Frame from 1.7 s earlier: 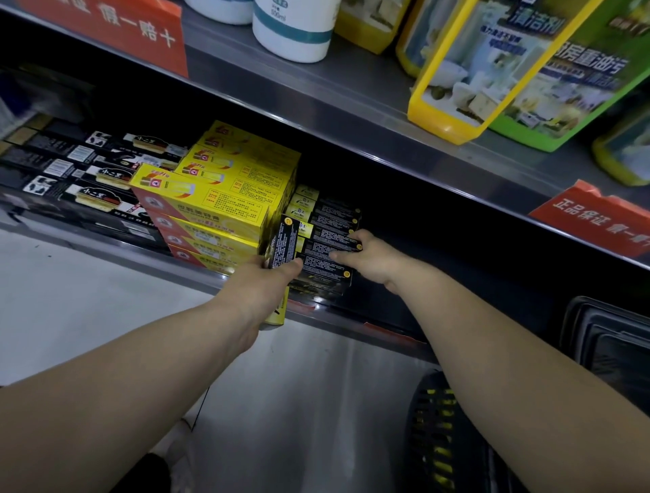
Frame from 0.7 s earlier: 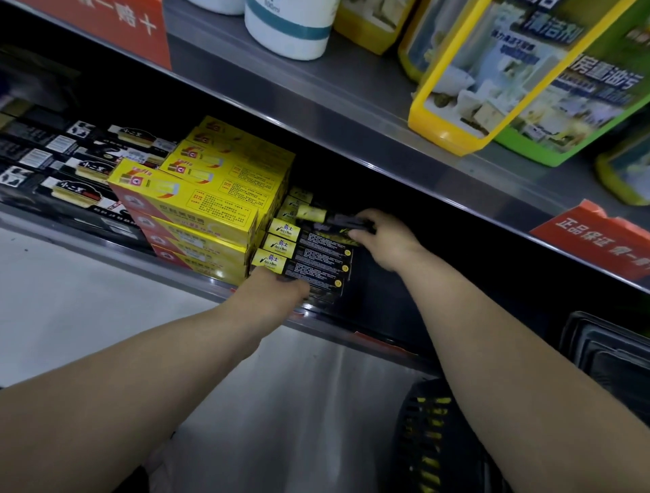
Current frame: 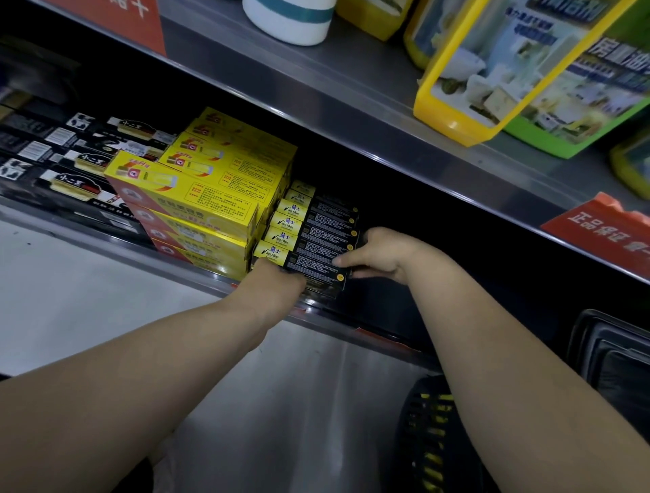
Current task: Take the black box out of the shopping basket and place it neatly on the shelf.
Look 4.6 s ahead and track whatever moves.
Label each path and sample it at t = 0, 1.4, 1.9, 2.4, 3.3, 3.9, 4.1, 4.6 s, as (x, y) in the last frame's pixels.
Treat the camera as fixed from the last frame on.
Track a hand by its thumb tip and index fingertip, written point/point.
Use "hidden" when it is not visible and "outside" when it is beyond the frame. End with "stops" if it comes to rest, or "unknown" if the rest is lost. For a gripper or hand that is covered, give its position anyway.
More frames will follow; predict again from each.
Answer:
left hand: (297, 277)/(293, 277) outside outside outside outside (649, 490)/(632, 492) (639, 463)/(648, 492) outside
right hand: (332, 264)/(333, 250) outside unknown

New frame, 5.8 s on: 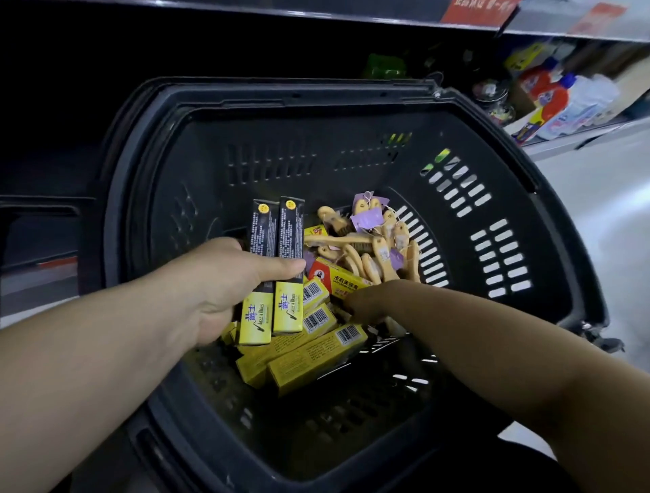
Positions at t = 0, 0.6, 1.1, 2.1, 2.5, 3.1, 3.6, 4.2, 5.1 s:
slim black box with yellow end: (260, 272) (252, 258) (53, 259) outside outside outside outside outside outside
slim black box with yellow end: (289, 266) (283, 245) (112, 233) outside outside outside outside outside hidden
slim black box with yellow end: hidden (347, 230) (208, 220) outside outside hidden hidden hidden hidden
left hand: (311, 273)/(303, 266) (301, 246)/(298, 247) (106, 232)/(170, 214) outside outside outside outside outside outside
right hand: (351, 318)/(357, 317) (344, 239)/(336, 184) (156, 170)/(161, 133) outside outside outside outside outside outside

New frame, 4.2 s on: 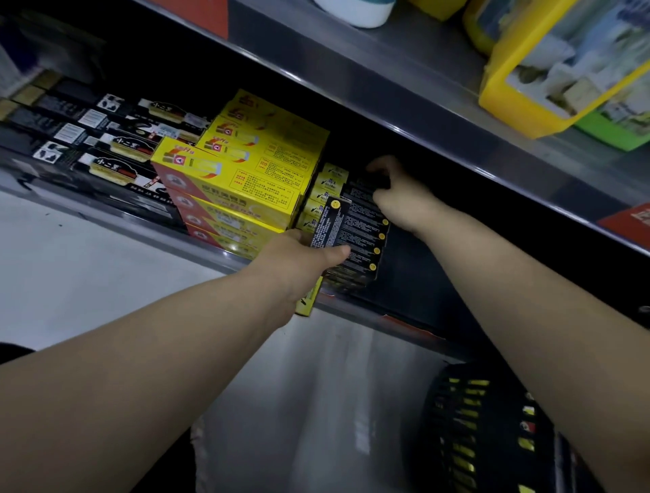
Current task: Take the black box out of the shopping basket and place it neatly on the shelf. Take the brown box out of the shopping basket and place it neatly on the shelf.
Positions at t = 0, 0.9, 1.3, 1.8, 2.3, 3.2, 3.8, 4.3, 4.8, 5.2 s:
slim black box with yellow end: (321, 254) (371, 161) (356, 173) hidden hidden hidden hidden hidden hidden hidden
left hand: (351, 239)/(314, 230) (359, 276)/(349, 230) (367, 274)/(359, 235) (563, 363)/(572, 333) outside outside outside outside outside outside
right hand: (373, 191)/(365, 163) (392, 171)/(397, 159) (382, 186)/(383, 166) (550, 331)/(545, 313) outside outside (562, 432)/(552, 418) (520, 398)/(516, 383) (643, 485)/outside outside

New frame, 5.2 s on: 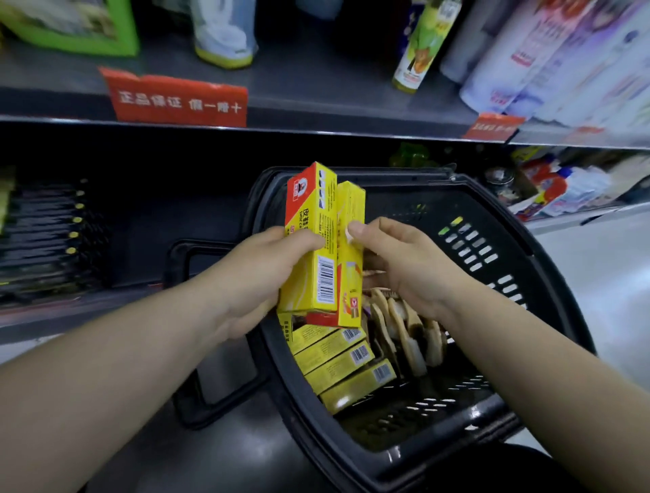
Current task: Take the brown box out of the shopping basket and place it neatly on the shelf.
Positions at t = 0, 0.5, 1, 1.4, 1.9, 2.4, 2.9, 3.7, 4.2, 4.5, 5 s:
yellow and red shoe cream box: (309, 240) (103, 247) outside outside outside outside outside outside outside outside outside
yellow and red shoe cream box: (346, 254) (188, 263) (51, 246) outside outside outside outside stops
left hand: (323, 238)/(332, 240) (161, 252)/(162, 235) outside outside outside outside outside outside outside outside outside
right hand: (352, 229)/(353, 242) (159, 217)/(170, 222) (44, 185)/(33, 209) outside/(6, 165) outside outside outside outside outside outside outside

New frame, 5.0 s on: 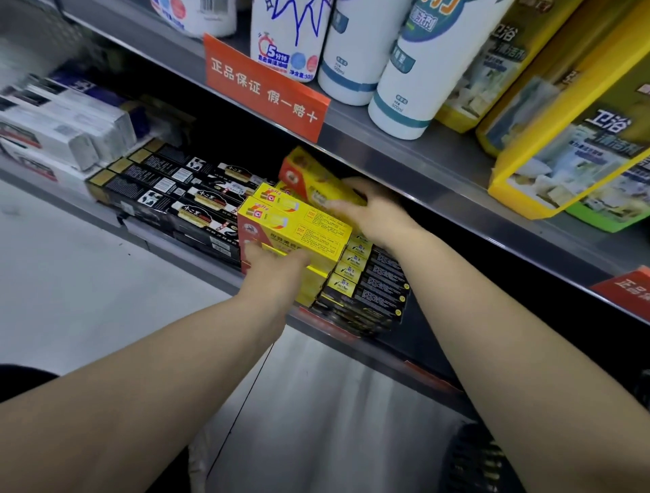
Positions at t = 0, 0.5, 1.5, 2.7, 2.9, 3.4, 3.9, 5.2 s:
yellow and red shoe cream box: (320, 185) (310, 197) (319, 200) stops
left hand: (308, 252)/(264, 239) (304, 262)/(274, 235) (572, 413)/(607, 429) outside outside outside outside outside
right hand: (326, 196)/(342, 180) (316, 216)/(325, 196) outside (538, 492)/outside (520, 484)/(513, 489) (516, 474)/(502, 481) outside outside

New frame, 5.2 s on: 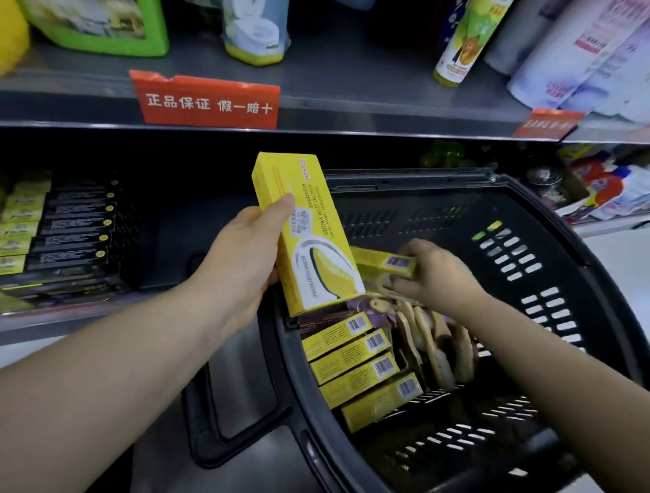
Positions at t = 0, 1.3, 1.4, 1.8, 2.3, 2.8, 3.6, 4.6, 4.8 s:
yellow shoe sponge box: (307, 233) (39, 296) (17, 292) outside outside outside outside (182, 210) (186, 224)
yellow shoe sponge box: (378, 268) (109, 259) (102, 248) outside (154, 241) (195, 246) (173, 267) (108, 266) (108, 266)
left hand: (289, 196)/(301, 207) outside/(39, 264) outside/(16, 262) outside outside outside outside (37, 260)/(41, 246) (41, 255)/(40, 247)
right hand: (389, 278)/(398, 255) (110, 251)/(139, 239) (115, 262)/(124, 234) (2, 289)/outside (128, 232)/(149, 232) (173, 256)/(193, 217) (182, 275)/(171, 244) (173, 216)/(185, 182) (193, 232)/(184, 205)

